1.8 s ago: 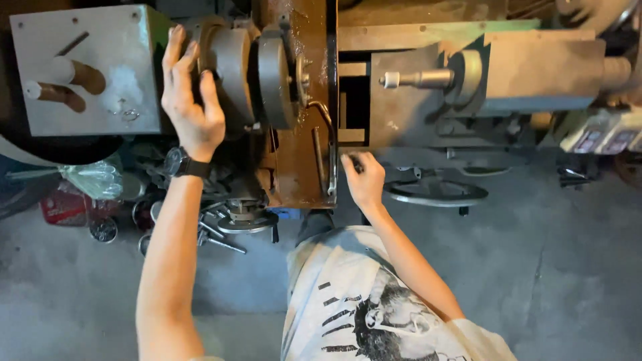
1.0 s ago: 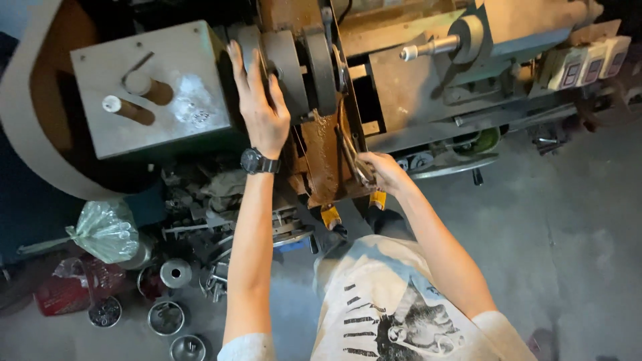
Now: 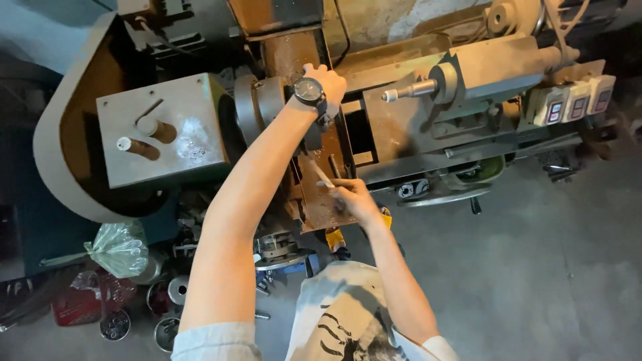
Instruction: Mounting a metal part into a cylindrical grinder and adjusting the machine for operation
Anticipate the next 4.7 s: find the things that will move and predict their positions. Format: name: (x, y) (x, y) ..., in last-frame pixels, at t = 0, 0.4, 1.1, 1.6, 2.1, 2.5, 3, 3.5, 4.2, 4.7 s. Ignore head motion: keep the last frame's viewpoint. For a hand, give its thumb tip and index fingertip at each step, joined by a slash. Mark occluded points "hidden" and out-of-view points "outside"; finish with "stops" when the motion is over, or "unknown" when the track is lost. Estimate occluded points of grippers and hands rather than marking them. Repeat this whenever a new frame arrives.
long metal wrench: (324, 178) (319, 177) (318, 175) (351, 182) (349, 191) stops
hollow metal sleeve: hidden hidden hidden hidden (285, 210) (254, 245) (192, 141) stops
solid shiny metal cylinder: hidden hidden (333, 130) hidden hidden hidden (357, 184) (296, 225) (213, 173) (181, 136)
olive-brown rag: (193, 206) (193, 206) (193, 206) (193, 206) (193, 206) (193, 206) (193, 206) (214, 257) (196, 276) (221, 282)
left hand: (328, 106)/(331, 98) (328, 103)/(327, 100) (332, 94)/(331, 99) (357, 87)/(347, 85) (297, 209)/(301, 222) (263, 232)/(266, 237) (211, 157)/(181, 155) (239, 257)/(219, 258) (236, 265)/(215, 264) (243, 284)/(228, 282)
right hand: (327, 193)/(318, 187) (330, 191)/(317, 186) (327, 188)/(313, 183) (354, 202)/(352, 205) (330, 142)/(330, 131) (327, 139)/(327, 128) (362, 183)/(354, 193) (299, 226)/(295, 220) (217, 181)/(213, 161) (182, 145)/(179, 131)

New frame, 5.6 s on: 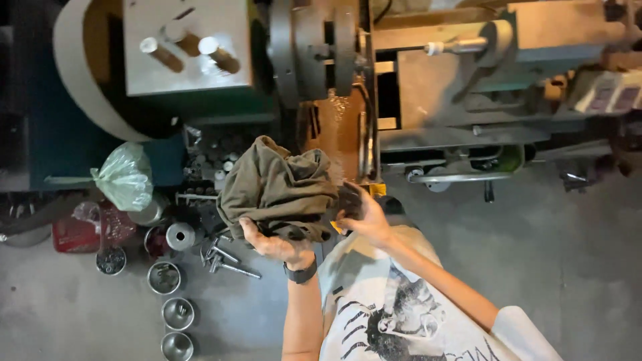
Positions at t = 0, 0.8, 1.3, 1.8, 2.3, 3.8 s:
olive-brown rag: (278, 191) (429, 114) (404, 70) (398, 74) (399, 76) (214, 192)
left hand: (273, 226)/(243, 219) (477, 157)/(441, 111) outside (300, 32)/(289, 28) (344, 171)/(335, 162) (249, 164)/(210, 166)
right hand: (338, 226)/(343, 181) (445, 111)/(423, 81) (397, 65)/(397, 24) (385, 61)/(370, 25) (389, 57)/(370, 37) (279, 226)/(268, 199)

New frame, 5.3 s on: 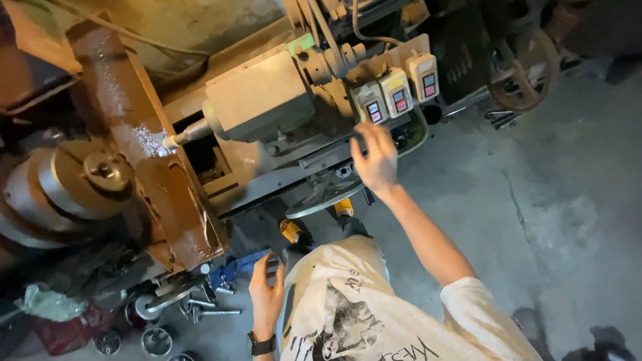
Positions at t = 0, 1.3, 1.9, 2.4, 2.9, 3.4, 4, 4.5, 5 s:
strip of sandpaper: hidden (278, 230) (219, 256) (216, 277) (217, 237) (192, 217) (180, 216) (179, 197) (155, 171)
left hand: (280, 267)/(272, 253) (255, 249)/(250, 249) (216, 288)/(210, 292) (217, 284)/(215, 283) (218, 301)/(221, 296) (208, 312)/(212, 307) (188, 304)/(189, 299) (98, 332)/(100, 328) outside
right hand: (356, 133)/(362, 119) (313, 207)/(305, 207) (231, 255)/(233, 248) (218, 275)/(219, 274) (213, 243)/(216, 236) (198, 221)/(196, 216) (191, 219)/(191, 217) (183, 198)/(186, 199) (161, 173)/(156, 173)

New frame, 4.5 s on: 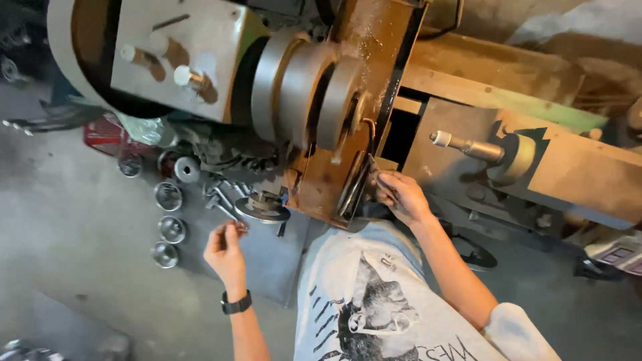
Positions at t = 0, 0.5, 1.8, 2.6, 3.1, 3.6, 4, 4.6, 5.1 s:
strip of sandpaper: (374, 168) (383, 134) (368, 121) stops
left hand: (231, 225)/(234, 222) (169, 92)/(148, 73) (199, 75)/(153, 22) (202, 67)/(153, 23) (207, 65)/(153, 23) (210, 64)/(153, 21) (208, 67)/(159, 34) (206, 63)/(159, 33) (202, 67)/(149, 41)
right hand: (379, 173)/(377, 175) (389, 142)/(379, 135) (377, 135)/(370, 132) (373, 133)/(363, 129) (372, 133)/(361, 128) (370, 132)/(352, 116) (371, 135)/(350, 110) (374, 136)/(361, 128) (372, 137)/(352, 114)

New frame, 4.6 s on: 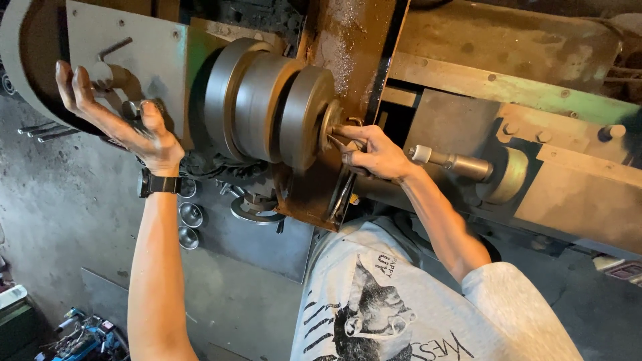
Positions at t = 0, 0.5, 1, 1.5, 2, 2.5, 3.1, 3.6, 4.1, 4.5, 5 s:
strip of sandpaper: (337, 141) (336, 141) (333, 142) (333, 142) (331, 145) stops
left hand: (144, 107)/(76, 94) (145, 107)/(75, 97) (139, 107)/(75, 73) (138, 113)/(69, 74) (131, 110)/(60, 80) (156, 99)/(70, 92) (146, 106)/(101, 93) (158, 105)/(84, 86) (137, 113)/(72, 86) (146, 104)/(79, 85) (146, 107)/(87, 89)
right hand: (345, 158)/(331, 150) (344, 158)/(321, 133) (343, 159)/(319, 143) (338, 160)/(317, 131) (334, 163)/(321, 151) (335, 162)/(314, 140) (325, 166)/(339, 163) (328, 168)/(319, 156) (331, 168)/(320, 156) (337, 167)/(318, 150) (331, 167)/(320, 154)

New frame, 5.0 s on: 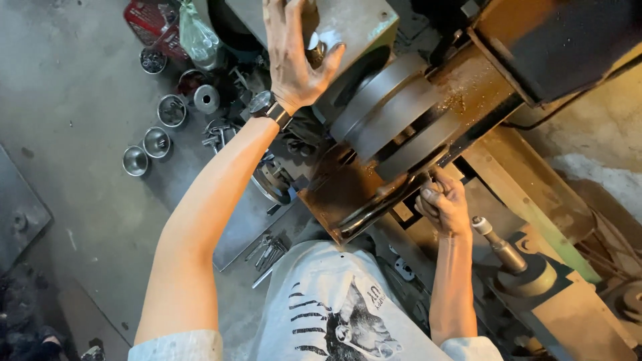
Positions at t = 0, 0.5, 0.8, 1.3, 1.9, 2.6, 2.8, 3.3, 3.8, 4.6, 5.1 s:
left hand: (341, 48)/outside (339, 44)/outside (339, 47)/outside (342, 45)/outside (343, 45)/outside (353, 41)/outside (352, 37)/outside (357, 40)/outside (366, 37)/outside (370, 39)/outside (371, 41)/outside
right hand: (423, 192)/(417, 176) (423, 191)/(414, 168) (423, 190)/(417, 179) (423, 192)/(417, 161) (425, 191)/(417, 163) (426, 192)/(423, 183) (425, 191)/(419, 169) (425, 189)/(419, 164) (429, 188)/(424, 160) stops

